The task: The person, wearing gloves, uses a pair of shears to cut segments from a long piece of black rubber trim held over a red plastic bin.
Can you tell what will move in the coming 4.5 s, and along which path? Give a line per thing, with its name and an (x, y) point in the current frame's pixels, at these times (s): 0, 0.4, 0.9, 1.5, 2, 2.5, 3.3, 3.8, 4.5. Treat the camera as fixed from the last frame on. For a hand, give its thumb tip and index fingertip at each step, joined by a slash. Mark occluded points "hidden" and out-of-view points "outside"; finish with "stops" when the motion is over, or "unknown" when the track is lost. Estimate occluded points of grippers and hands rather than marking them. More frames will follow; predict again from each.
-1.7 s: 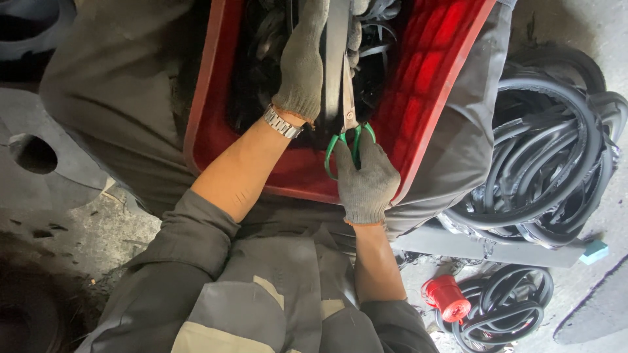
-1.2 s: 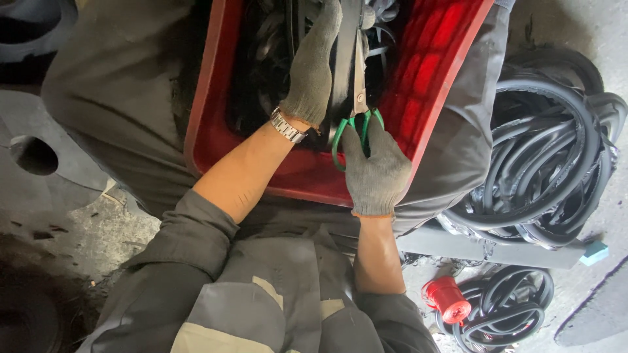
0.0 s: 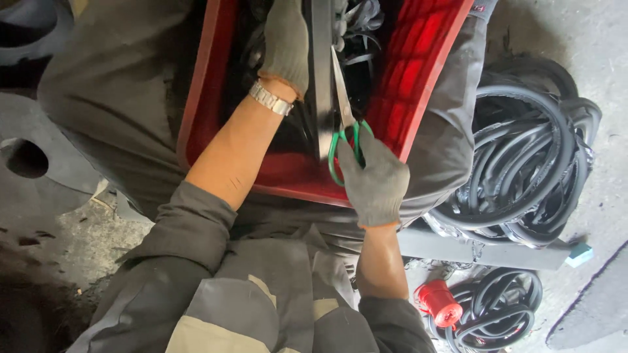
green-handled shears: (346, 116) (375, 156) (347, 133) (346, 132) (347, 128) (347, 117) (346, 131) (352, 124) (374, 93)
black rubber ring: (322, 69) (373, 61) (337, 56) (336, 61) (333, 64) (337, 64) (330, 67) (341, 65) (358, 70)
left hand: outside/(322, 4) outside/(399, 16) outside/(355, 23) (321, 14)/(353, 36) (316, 5)/(349, 30) (323, 16)/(354, 30) (310, 8)/(343, 31) (326, 24)/(352, 30) (344, 43)/(369, 32)
right hand: (343, 139)/(356, 127) (364, 175)/(383, 158) (338, 154)/(356, 144) (335, 152)/(355, 139) (337, 148)/(361, 132) (335, 138)/(362, 122) (337, 150)/(356, 137) (343, 145)/(363, 131) (365, 116)/(381, 104)

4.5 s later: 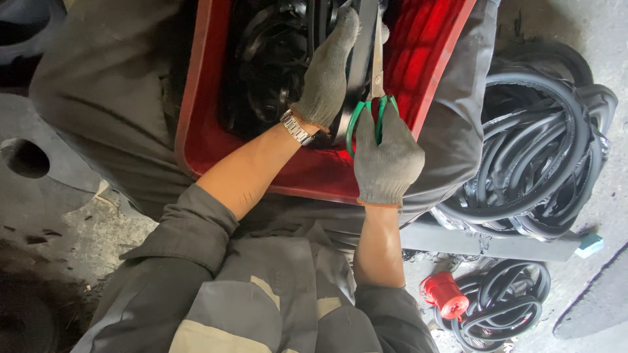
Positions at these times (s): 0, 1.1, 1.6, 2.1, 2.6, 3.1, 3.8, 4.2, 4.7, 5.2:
green-handled shears: (377, 83) (349, 130) (352, 119) (356, 98) (371, 69) (385, 52) (366, 126) (350, 125) (346, 118) (351, 118)
black rubber ring: (359, 59) (334, 65) (337, 63) (340, 61) (347, 65) (359, 68) (347, 58) (347, 47) (340, 54) (338, 62)
left hand: (344, 30)/(371, 16) outside/(346, 29) (321, 1)/(352, 27) (318, 19)/(347, 23) (337, 26)/(348, 8) (348, 36)/(353, 15) outside outside (332, 35)/(350, 37) (320, 24)/(348, 19)
right hand: (367, 109)/(384, 96) (342, 150)/(364, 135) (343, 141)/(366, 127) (347, 121)/(372, 107) (363, 96)/(380, 84) (376, 81)/(391, 82) (356, 153)/(381, 133) (338, 146)/(367, 127) (329, 137)/(359, 123) (342, 140)/(363, 125)

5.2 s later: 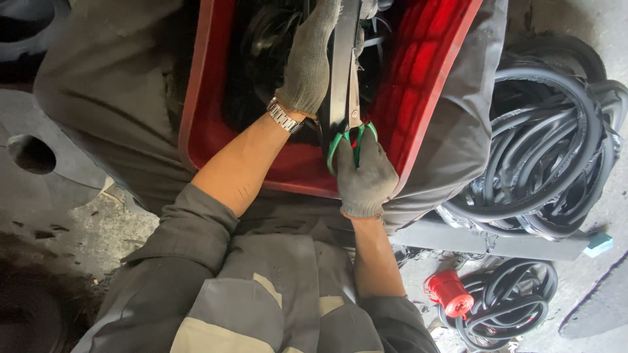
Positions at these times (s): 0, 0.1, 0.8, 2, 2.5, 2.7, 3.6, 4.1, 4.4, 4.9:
green-handled shears: (354, 115) (355, 119) (355, 126) (365, 92) (380, 62) (376, 68) (364, 133) (351, 132) (353, 125) (362, 107)
black rubber ring: (341, 57) (341, 59) (342, 62) (348, 61) (357, 70) (351, 68) (351, 55) (338, 62) (341, 61) (349, 60)
left hand: (323, 18)/(352, 13) (323, 24)/(348, 7) (323, 17)/(353, 25) (333, 25)/(349, 6) (345, 31)/(350, 6) (333, 25)/outside outside/(370, 8) (324, 3)/(355, 18) (323, 14)/(356, 22) (334, 23)/(356, 9)
right hand: (345, 138)/(366, 122) (345, 141)/(368, 124) (347, 148)/(367, 133) (357, 116)/(378, 101) (374, 91)/(387, 82) (369, 98)/(384, 85) (355, 158)/(373, 143) (343, 151)/(364, 137) (343, 146)/(365, 132) (353, 130)/(374, 116)

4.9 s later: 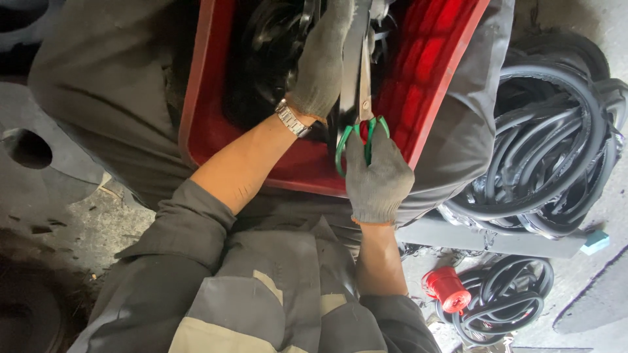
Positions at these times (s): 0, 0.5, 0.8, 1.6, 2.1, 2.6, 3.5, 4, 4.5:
green-handled shears: (365, 107) (379, 76) (389, 60) (363, 154) (342, 129) (344, 131) (346, 115) (352, 101) (377, 63)
black rubber ring: (352, 59) (360, 63) (362, 67) (366, 46) (329, 45) (330, 48) (332, 47) (339, 46) (355, 54)
left hand: (338, 20)/(361, 6) (347, 31)/(358, 7) (350, 31)/(364, 10) (376, 15)/(391, 16) outside/(346, 9) outside/(342, 18) (315, 1)/(346, 14) (324, 15)/(354, 19) (342, 32)/(356, 12)
right hand: (356, 130)/(378, 116) (370, 103)/(385, 91) (381, 93)/(394, 82) (359, 172)/(367, 153) (337, 150)/(356, 133) (335, 150)/(353, 137) (335, 137)/(355, 124) (341, 125)/(363, 110) (368, 92)/(381, 83)

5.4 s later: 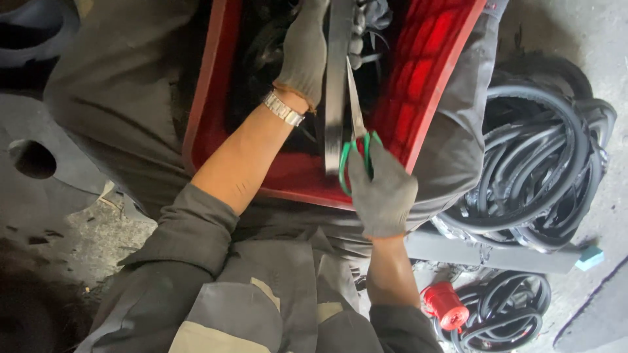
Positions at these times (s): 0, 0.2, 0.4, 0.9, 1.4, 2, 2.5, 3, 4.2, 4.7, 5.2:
green-handled shears: (358, 124) (364, 152) (370, 158) (351, 136) (355, 125) (370, 98) (386, 66) (396, 35) (351, 143) (351, 131) (358, 120)
black rubber ring: (336, 76) (349, 70) (364, 65) (341, 62) (344, 63) (353, 66) (359, 73) (361, 74) (339, 59) (342, 60) (347, 61)
left hand: outside/(350, 11) outside/(378, 12) outside/(388, 21) (325, 9)/(357, 33) (327, 32)/(353, 30) (338, 50)/(347, 26) (344, 55)/(359, 38) (349, 54)/(364, 39) outside/(348, 3) (329, 2)/(358, 24) (336, 17)/(366, 31)
right hand: (356, 147)/(369, 132) (357, 178)/(375, 156) (361, 180)/(382, 158) (342, 156)/(359, 147) (345, 148)/(367, 134) (361, 123)/(378, 110) (376, 92)/(390, 87) (389, 66)/(399, 79) (343, 163)/(361, 149) (342, 149)/(364, 137) (345, 141)/(366, 133)

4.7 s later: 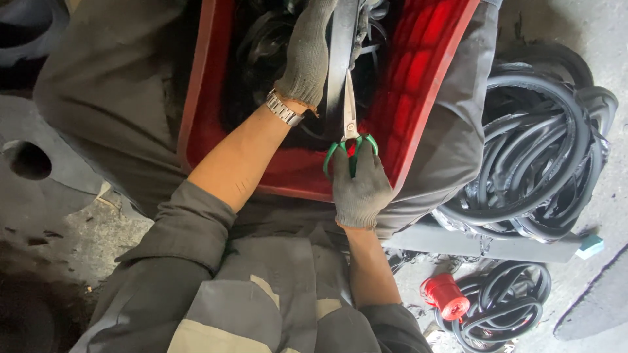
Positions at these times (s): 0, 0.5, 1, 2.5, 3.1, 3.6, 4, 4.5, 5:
green-handled shears: (350, 127) (357, 116) (371, 94) (568, 171) (583, 241) outside (460, 230) (509, 241) (619, 260)
black rubber ring: (339, 54) (345, 55) (357, 57) (431, 121) (486, 164) outside outside stops
black rubber ring: (510, 147) (510, 147) (510, 147) (510, 147) (510, 147) (510, 147) (510, 147) (510, 147) (566, 179)
left hand: outside/(356, 15) (332, 9)/(364, 23) (346, 31)/(369, 21) (352, 61)/(353, 42) (228, 90)/(247, 62) (193, 100)/(201, 85) (283, 89)/(289, 76) (391, 130)/(394, 119) (384, 134)/(386, 120)
right hand: (341, 146)/(364, 134) (345, 138)/(366, 129) (359, 119)/(378, 111) (489, 134)/(495, 126) (621, 209)/(620, 201) outside (461, 221)/(455, 221) (494, 232)/(491, 244) (584, 231)/(596, 255)

